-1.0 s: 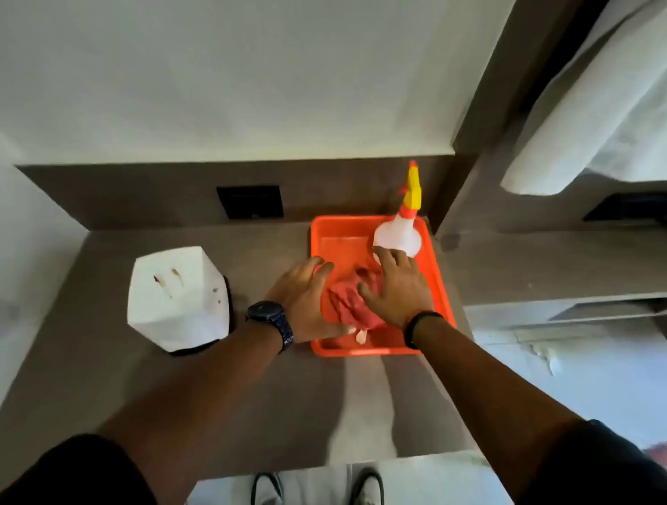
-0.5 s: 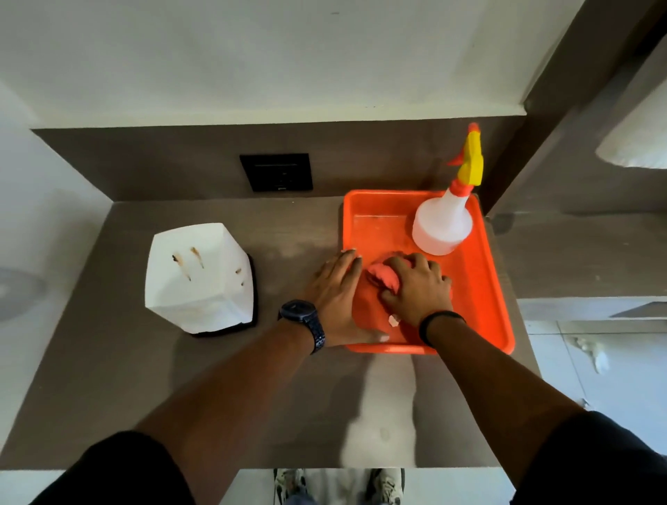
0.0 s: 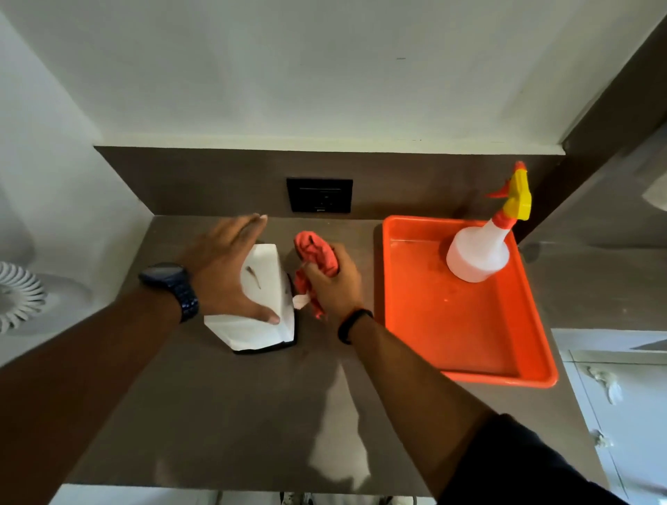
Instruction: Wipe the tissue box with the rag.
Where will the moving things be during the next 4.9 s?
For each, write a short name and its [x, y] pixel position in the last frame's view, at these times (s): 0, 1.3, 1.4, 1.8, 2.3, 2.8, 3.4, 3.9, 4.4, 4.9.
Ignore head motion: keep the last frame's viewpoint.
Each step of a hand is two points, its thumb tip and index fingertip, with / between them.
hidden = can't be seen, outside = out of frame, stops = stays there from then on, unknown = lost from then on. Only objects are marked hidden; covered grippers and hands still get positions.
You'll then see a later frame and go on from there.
red rag: [315, 264] [291, 283] [289, 293] [288, 288] [289, 295] [289, 297] [272, 269] stops
left hand: [281, 316]/[263, 217] [263, 333]/[261, 241] [265, 334]/[261, 242] [264, 333]/[260, 241] [265, 331]/[261, 240] [265, 333]/[261, 240] [265, 330]/[264, 244] [264, 330]/[262, 242] [266, 328]/[262, 242] [248, 340]/[236, 225]
right hand: [305, 266]/[305, 248] [286, 267]/[282, 266] [285, 277]/[282, 274] [284, 268]/[280, 270] [290, 275]/[286, 274] [288, 279]/[283, 279] [273, 253]/[270, 248] [277, 249]/[274, 245] [277, 253]/[274, 245] [289, 248]/[281, 241]

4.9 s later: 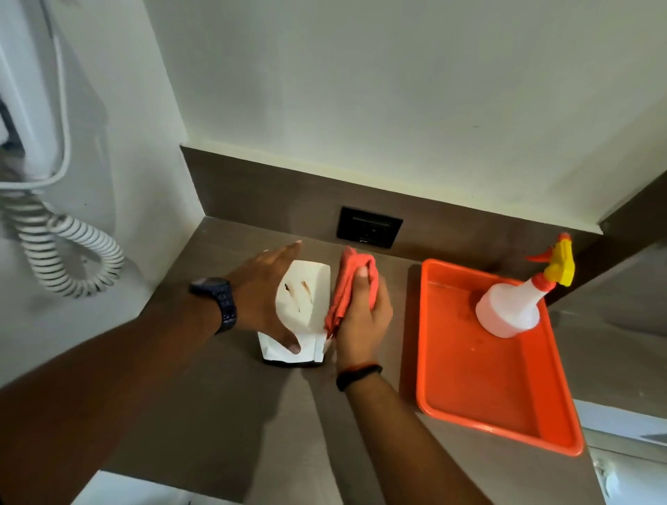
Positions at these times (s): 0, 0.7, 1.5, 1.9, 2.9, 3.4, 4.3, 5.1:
red rag: [351, 285] [314, 282] [312, 282] [315, 282] [334, 285] [331, 290] [330, 285] [332, 302]
left hand: [302, 350]/[302, 240] [289, 338]/[286, 242] [291, 344]/[291, 250] [290, 344]/[299, 263] [288, 343]/[293, 258] [316, 346]/[317, 268] stops
right hand: [357, 270]/[351, 263] [294, 287]/[300, 274] [289, 295]/[286, 282] [290, 292]/[288, 281] [334, 270]/[328, 269] [330, 275]/[320, 273] [332, 272]/[320, 273] [333, 284]/[319, 293]

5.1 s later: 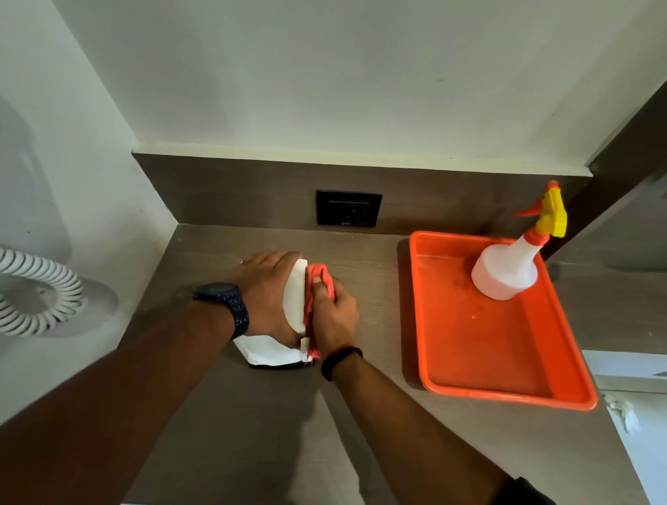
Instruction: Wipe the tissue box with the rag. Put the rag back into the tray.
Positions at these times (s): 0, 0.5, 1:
red rag: [317, 294] [356, 286] [461, 316]
left hand: [308, 346]/[301, 262] [306, 352]/[298, 256] [472, 374]/[437, 277]
right hand: [315, 275]/[302, 287] [375, 261]/[355, 264] [465, 298]/[460, 300]

